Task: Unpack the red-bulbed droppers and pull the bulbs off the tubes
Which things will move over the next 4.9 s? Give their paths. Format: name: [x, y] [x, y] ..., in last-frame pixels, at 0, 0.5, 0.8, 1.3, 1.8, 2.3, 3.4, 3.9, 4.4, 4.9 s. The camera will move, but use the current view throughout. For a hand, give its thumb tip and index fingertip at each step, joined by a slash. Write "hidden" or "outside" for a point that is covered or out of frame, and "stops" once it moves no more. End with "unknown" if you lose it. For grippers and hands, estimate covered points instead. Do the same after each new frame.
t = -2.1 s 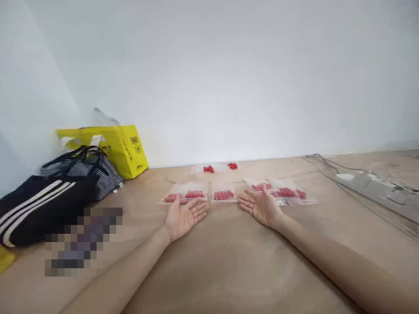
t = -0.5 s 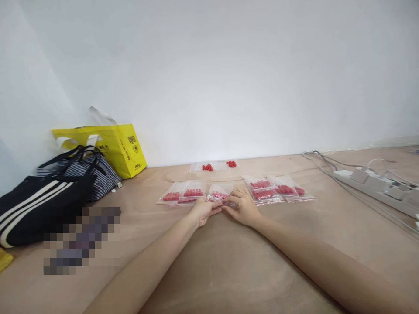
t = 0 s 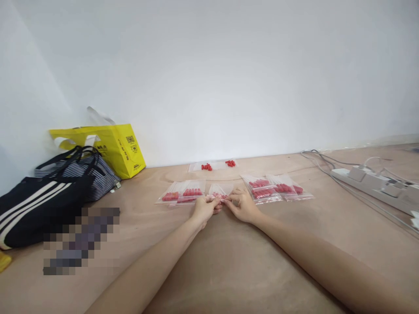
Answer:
clear zip bag of droppers: [221, 192] [221, 193] [222, 193] [222, 195] [221, 196] [221, 196] [228, 204] [222, 209] [216, 210] [215, 211]
left hand: [223, 195]/[221, 203] [215, 204]/[219, 205] [215, 205]/[221, 207] [218, 206]/[221, 208] [219, 207]/[219, 209] [219, 208]/[220, 210] [225, 216]/[225, 198] [215, 219]/[217, 212] [207, 218]/[210, 210] [207, 218]/[209, 212]
right hand: [226, 201]/[224, 206] [226, 204]/[227, 208] [228, 204]/[227, 209] [229, 205]/[228, 211] [223, 210]/[224, 212] [225, 208]/[224, 211] [248, 205]/[242, 209] [237, 208]/[233, 211] [226, 219]/[220, 208] [227, 220]/[225, 212]

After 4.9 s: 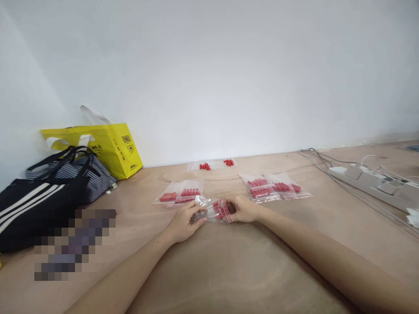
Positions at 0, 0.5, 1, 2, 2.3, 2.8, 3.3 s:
bunch of red-bulbed droppers: hidden [226, 206] [235, 205] [238, 190] [238, 192] [229, 190] [229, 190]
right hand: [226, 220]/[224, 212] [229, 218]/[224, 210] [238, 211]/[235, 206] [237, 193]/[237, 192] [236, 193]/[238, 190] [225, 209]/[221, 205] [223, 214]/[223, 206]

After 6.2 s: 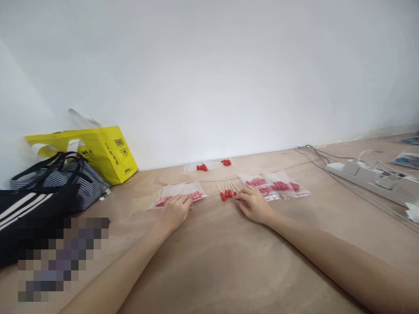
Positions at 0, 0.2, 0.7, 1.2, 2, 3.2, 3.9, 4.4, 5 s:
clear zip bag of droppers: [192, 192] [207, 203] [210, 202] [209, 200] [209, 200] [218, 218] [212, 221] [210, 221] [214, 218]
bunch of red-bulbed droppers: hidden hidden hidden hidden hidden hidden hidden [218, 215] [225, 207]
left hand: [189, 203]/[190, 206] [205, 216]/[206, 224] [218, 217]/[216, 221] [220, 213]/[214, 220] [213, 213]/[213, 216] [215, 223]/[216, 214] [207, 228]/[205, 216] stops
right hand: [240, 202]/[234, 201] [235, 209]/[233, 210] [233, 212]/[223, 209] [222, 212]/[221, 214] [221, 209]/[222, 213] [238, 215]/[238, 217] [231, 221]/[219, 215] [225, 234]/[223, 221] [226, 211]/[227, 210]

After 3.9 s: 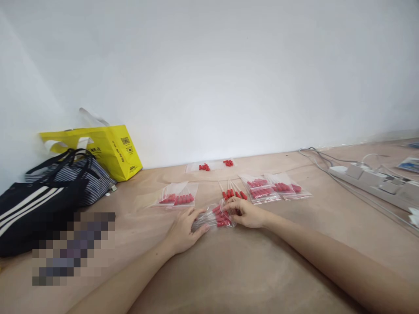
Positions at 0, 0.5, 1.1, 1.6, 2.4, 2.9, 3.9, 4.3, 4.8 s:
bunch of red-bulbed droppers: hidden [219, 213] [226, 205] [256, 177] [236, 193] [234, 192] hidden hidden hidden
bunch of red-bulbed droppers: hidden hidden hidden [218, 220] [218, 220] [219, 219] [234, 204] [246, 180] [228, 192]
right hand: [232, 219]/[220, 213] [226, 231]/[224, 219] [227, 209]/[228, 209] [257, 180]/[258, 178] [236, 196]/[236, 194] [225, 225]/[223, 215] [237, 206]/[237, 201] [249, 183]/[249, 180] [231, 196]/[225, 193]

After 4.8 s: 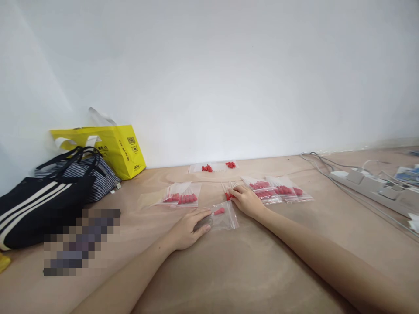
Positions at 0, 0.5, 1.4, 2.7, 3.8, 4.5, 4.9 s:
clear zip bag of droppers: [221, 216] [220, 217] [221, 219] [164, 189] [153, 199] stops
clear zip bag of droppers: [189, 194] [189, 194] [189, 194] [189, 194] [214, 212] [211, 205] [212, 205]
red-bulbed dropper: [218, 212] [218, 212] [237, 202] [232, 194] hidden hidden hidden
left hand: [209, 227]/[214, 213] [209, 227]/[214, 213] [207, 231]/[213, 215] [153, 191]/[150, 193] [176, 197]/[179, 196] [223, 213]/[218, 222] [219, 211]/[217, 218]
right hand: [234, 197]/[228, 194] [237, 211]/[238, 212] [242, 197]/[240, 195] [236, 199]/[234, 199] [231, 214]/[231, 217] [227, 222]/[225, 216] [226, 216]/[225, 221]

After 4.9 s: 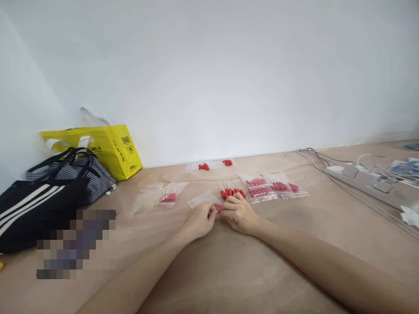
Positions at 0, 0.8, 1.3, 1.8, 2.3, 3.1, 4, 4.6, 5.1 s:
clear zip bag of droppers: [206, 204] [211, 214] stops
bunch of red-bulbed droppers: hidden hidden hidden [217, 214] [224, 208] [235, 179] [222, 192] stops
red-bulbed dropper: hidden hidden hidden hidden hidden hidden [196, 192] [195, 184] [206, 193]
left hand: [214, 209]/[212, 217] [203, 222]/[205, 214] [204, 224]/[206, 215] [203, 223]/[205, 216] [202, 223]/[204, 216] [201, 223]/[202, 218] [198, 205]/[198, 202] [193, 188]/[192, 186] [208, 188]/[205, 187]
right hand: [222, 215]/[220, 220] [224, 221]/[222, 215] [218, 231]/[218, 214] [216, 223]/[216, 220] [224, 215]/[227, 208] [237, 175]/[240, 176] [229, 193]/[226, 195] [238, 212]/[234, 213] [227, 212]/[230, 217]

